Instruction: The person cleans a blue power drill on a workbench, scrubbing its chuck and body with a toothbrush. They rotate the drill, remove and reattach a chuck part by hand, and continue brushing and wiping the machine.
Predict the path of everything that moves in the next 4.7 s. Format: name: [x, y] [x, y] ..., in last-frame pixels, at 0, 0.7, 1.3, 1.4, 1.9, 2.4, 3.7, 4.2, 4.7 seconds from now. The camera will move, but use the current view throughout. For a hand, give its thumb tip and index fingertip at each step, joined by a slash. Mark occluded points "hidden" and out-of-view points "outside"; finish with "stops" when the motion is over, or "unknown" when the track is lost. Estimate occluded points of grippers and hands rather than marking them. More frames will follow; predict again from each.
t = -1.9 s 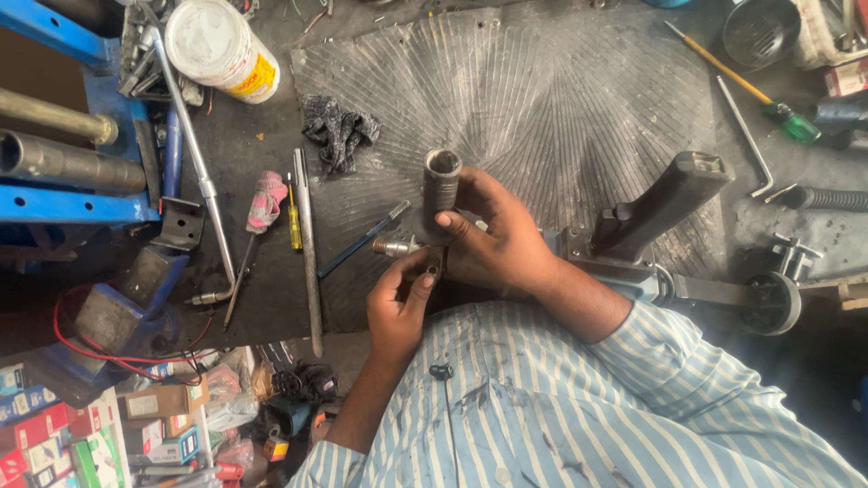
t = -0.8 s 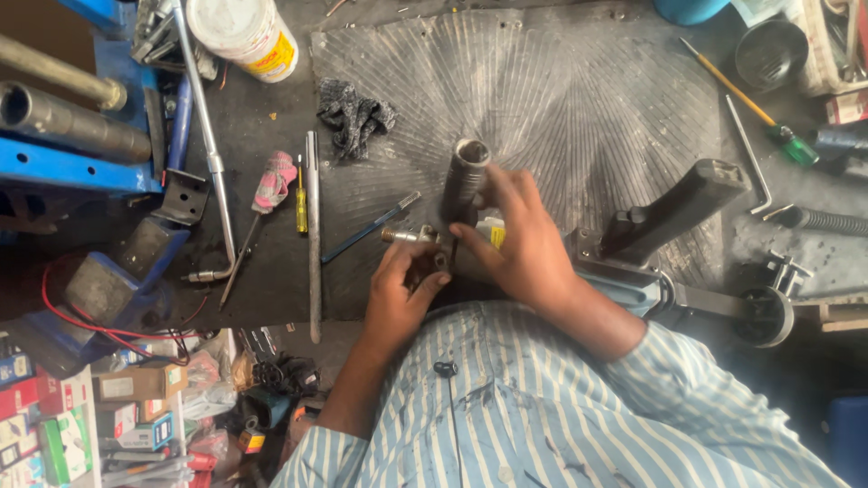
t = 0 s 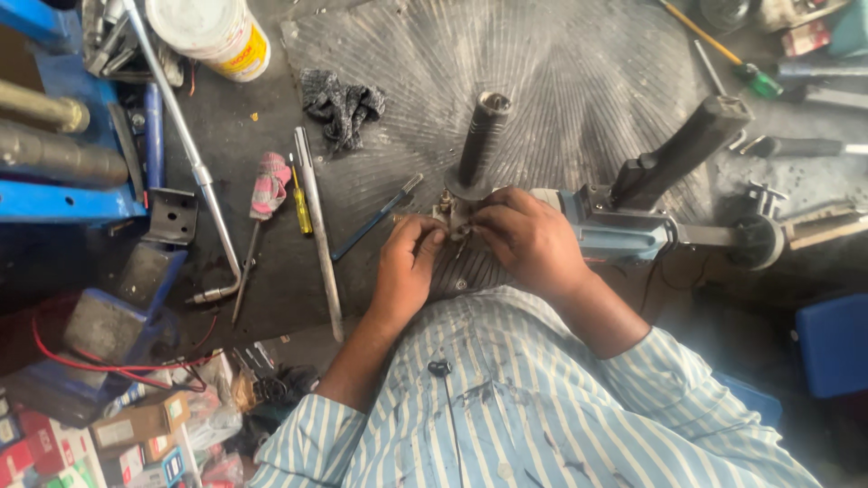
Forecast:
blue and grey power drill: [576, 224] [584, 234] [584, 225] [584, 224] [591, 224] stops
left hand: [443, 230]/[442, 226] [450, 236]/[454, 220] [450, 234]/[446, 219] [451, 235]/[446, 219] [464, 248]/[455, 219] [462, 252]/[446, 224] [472, 247]/[440, 231] [464, 250]/[446, 232] [463, 252]/[447, 226]
right hand: [477, 233]/[476, 218] [458, 260]/[476, 222] [466, 248]/[466, 225] [468, 248]/[472, 222] [461, 174]/[466, 145] stops

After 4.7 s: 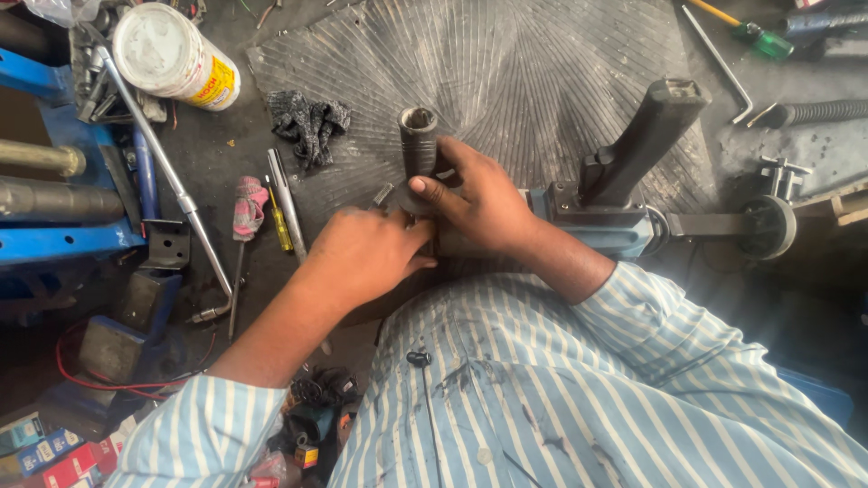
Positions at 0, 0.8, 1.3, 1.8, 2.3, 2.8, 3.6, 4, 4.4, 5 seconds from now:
left hand: [430, 261]/[411, 236] [432, 253]/[408, 237] [436, 257]/[413, 235] [414, 257]/[412, 236] [439, 252]/[411, 235] [441, 248]/[420, 220] [420, 252]/[417, 242] [441, 269]/[420, 267] [419, 261]/[410, 233] [390, 265]/[420, 230]
right hand: [415, 184]/[426, 147] [415, 186]/[425, 146] [415, 186]/[426, 147] [417, 186]/[427, 147] [417, 184]/[427, 151] [416, 183]/[426, 157] [417, 182]/[426, 151] [420, 178]/[431, 152] [435, 225]/[462, 193] [423, 267]/[459, 201]

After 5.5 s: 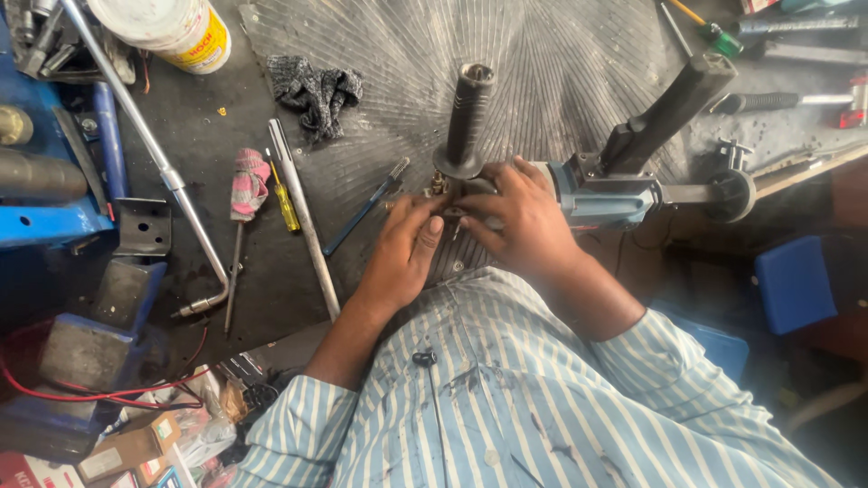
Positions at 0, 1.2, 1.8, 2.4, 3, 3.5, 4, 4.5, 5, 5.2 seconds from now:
left hand: [435, 222]/[444, 201] [435, 225]/[447, 205] [427, 229]/[442, 213] [426, 236]/[440, 231] [413, 235]/[430, 205] [413, 239]/[428, 215] [419, 242]/[437, 230] [429, 233]/[431, 237] [419, 234]/[428, 220] [423, 244]/[434, 236]
right hand: [466, 224]/[465, 204] [467, 222]/[472, 202] [478, 217]/[472, 200] [460, 244]/[489, 202] [469, 225]/[489, 189] [483, 219]/[490, 188] [480, 226]/[493, 189] [464, 237]/[493, 189] [469, 230]/[493, 186] [484, 218]/[495, 187]

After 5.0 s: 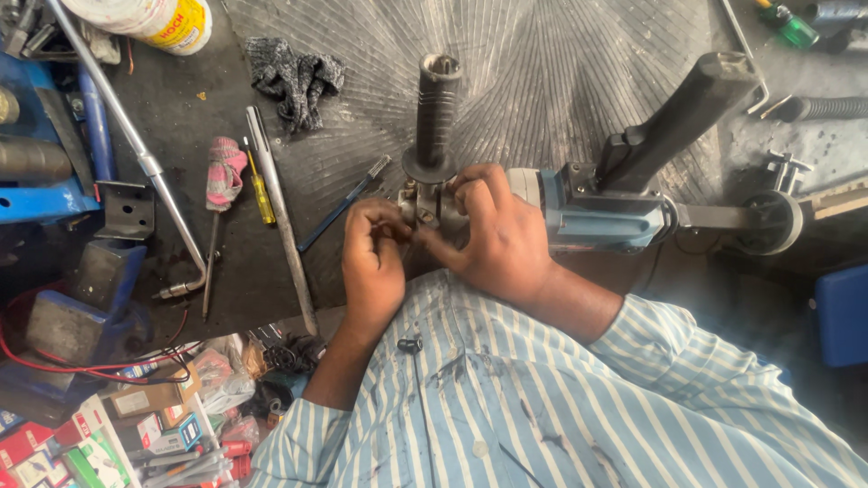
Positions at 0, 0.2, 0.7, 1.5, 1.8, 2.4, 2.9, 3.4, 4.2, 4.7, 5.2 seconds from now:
blue and grey power drill: [559, 209] [557, 209] [559, 209] [555, 204] [555, 204] [555, 204] [555, 204] [555, 204] [555, 204] [555, 204] [559, 189]
black ribbed side handle: [434, 115] [434, 115] [434, 115] [434, 115] [434, 115] [434, 115] [434, 115] [434, 115] [434, 115] [434, 115] [428, 71]
small metal clamp piece: [425, 218] [427, 221] [426, 222] [425, 223] [430, 248] [453, 259] [441, 246] [439, 240] [435, 11] [426, 31] [427, 34]
left hand: [392, 238]/[399, 225] [396, 248]/[403, 243] [428, 240]/[424, 202] [416, 235]/[407, 211] [428, 264]/[426, 234] [451, 278]/[443, 243] [428, 247]/[447, 242] [425, 245]/[444, 238] [408, 43]/[397, 28] [367, 34]/[359, 5] [473, 63]/[461, 28]
right hand: [437, 242]/[464, 197] [455, 230]/[466, 198] [476, 226]/[469, 198] [450, 248]/[450, 228] [454, 264]/[456, 246] [466, 267]/[460, 238] [448, 272]/[448, 233] [448, 256]/[450, 231] outside/[444, 4] outside [681, 5]/[679, 23]

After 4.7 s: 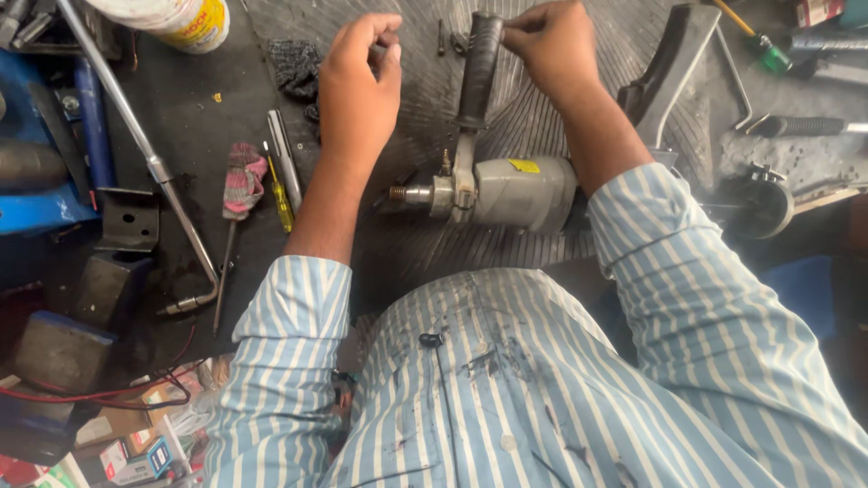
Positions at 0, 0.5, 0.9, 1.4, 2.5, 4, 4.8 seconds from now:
blue and grey power drill: [567, 194] [577, 197] [587, 171] [563, 226] [564, 196] [556, 158] [559, 171]
black ribbed side handle: [479, 70] [488, 71] [510, 211] [489, 349] [461, 297] stops
left hand: [404, 42]/[400, 13] [516, 76]/[499, 42] [522, 238]/[530, 201] [460, 320]/[472, 285] [445, 231]/[430, 220] [475, 309]/[439, 265] [467, 304]/[437, 267]
right hand: [485, 11]/[493, 6] [701, 33]/[696, 48] [757, 165]/[755, 161] [742, 266]/[731, 256] [480, 331]/[469, 286] [483, 216]/[506, 208] [446, 241]/[472, 247]

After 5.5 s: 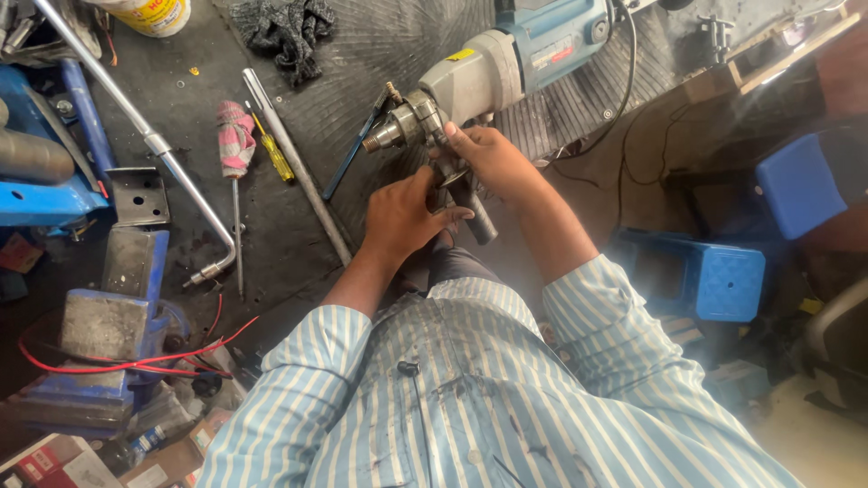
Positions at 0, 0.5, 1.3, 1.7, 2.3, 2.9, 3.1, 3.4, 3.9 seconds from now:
left hand: [472, 216]/[433, 187] [468, 212]/[435, 186] [449, 191]/[430, 166] [449, 143]/[421, 154] [447, 141]/[425, 159] [431, 138]/[430, 158] [413, 154]/[405, 156] [473, 171]/[405, 148] [464, 181]/[419, 162]
right hand: [448, 125]/[441, 156] [430, 153]/[457, 145] [460, 193]/[460, 171] [471, 197]/[459, 185] [471, 188]/[459, 166] [468, 185]/[456, 171] [468, 183]/[453, 165] [467, 152]/[436, 137] [495, 101]/[459, 150]

